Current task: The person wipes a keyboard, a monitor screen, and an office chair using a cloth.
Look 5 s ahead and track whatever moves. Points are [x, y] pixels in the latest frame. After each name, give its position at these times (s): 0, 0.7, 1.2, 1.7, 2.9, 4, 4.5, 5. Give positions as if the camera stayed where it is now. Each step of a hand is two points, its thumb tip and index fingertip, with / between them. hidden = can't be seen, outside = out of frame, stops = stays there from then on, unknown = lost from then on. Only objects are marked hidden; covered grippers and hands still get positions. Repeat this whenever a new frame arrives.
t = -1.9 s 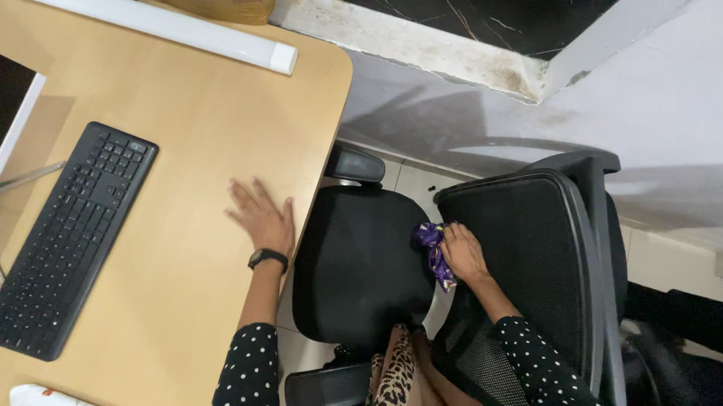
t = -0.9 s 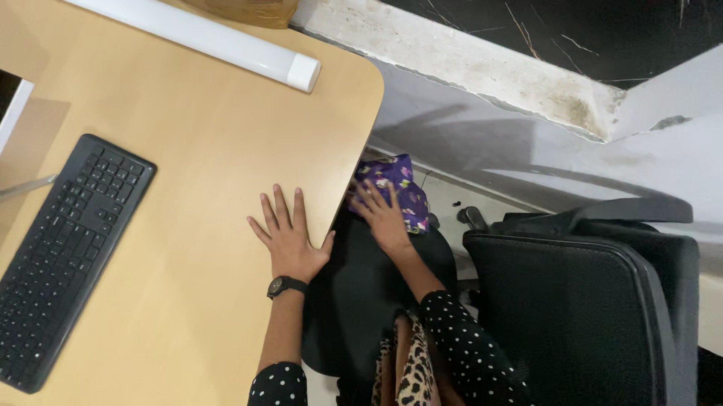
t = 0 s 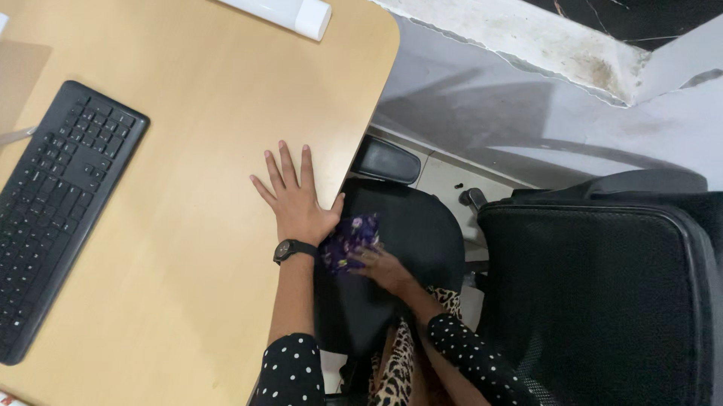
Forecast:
purple floral cloth: [349, 240] [334, 260] [358, 207] [380, 234] [442, 235] [346, 308] [460, 222] [362, 275]
left hand: [341, 200]/[303, 147] [339, 204]/[303, 150] [340, 198]/[302, 148] [339, 198]/[302, 145] [461, 339]/[438, 319] [404, 317]/[367, 303] [421, 314]/[390, 297] [413, 314]/[382, 296]
right hand: [370, 272]/[353, 268] [341, 276]/[326, 271] [363, 210]/[357, 188] [400, 251]/[373, 238] [437, 256]/[437, 234] [382, 298]/[365, 288] [443, 234]/[461, 210] [389, 274]/[363, 262]

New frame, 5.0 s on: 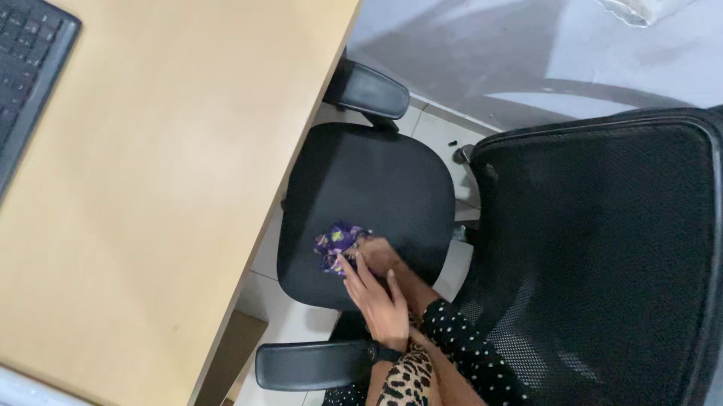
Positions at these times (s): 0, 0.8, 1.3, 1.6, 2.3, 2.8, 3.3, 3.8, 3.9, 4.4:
purple floral cloth: [340, 245] [435, 214] [521, 187] [591, 404] [681, 220] [664, 212] [592, 213] [585, 71] [575, 67] [581, 276]
black mesh-back office chair: [432, 223] [432, 223] [432, 223] [432, 223] [421, 243] [422, 237] [404, 217] [408, 216] [411, 220] [406, 228]
left hand: [388, 272]/[356, 254] [442, 274]/[409, 245] [515, 319]/[488, 270] [545, 332]/[509, 272] outside/[613, 299] [604, 388]/[589, 284] [534, 331]/[523, 259] [539, 325]/[535, 251] [545, 323]/[539, 249] [555, 306]/[521, 253]
right hand: [368, 244]/[340, 232] [393, 288]/[399, 257] [549, 198]/[526, 186] [603, 401]/[586, 369] [668, 261]/[698, 183] [647, 247]/[681, 177] [563, 257]/[605, 212] [564, 110]/[623, 43] [562, 100]/[607, 34] [562, 306]/[601, 242]

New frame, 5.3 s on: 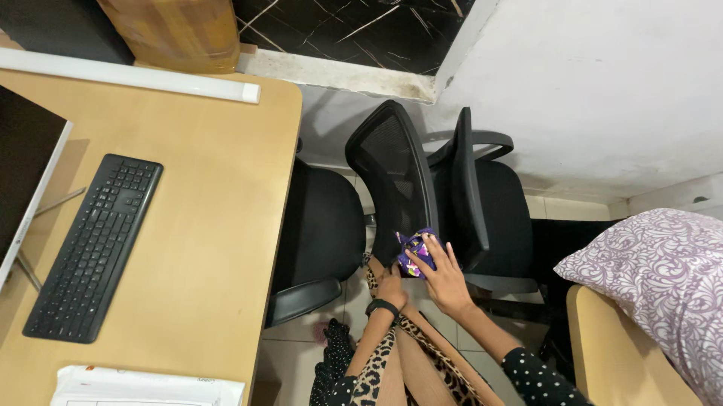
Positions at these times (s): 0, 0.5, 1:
purple floral cloth: [416, 251] [399, 259] [421, 220]
left hand: [406, 276]/[396, 265] [366, 295]/[359, 286] [367, 286]/[360, 273]
right hand: [426, 273]/[409, 249] [389, 281]/[375, 268] [402, 243]/[401, 234]

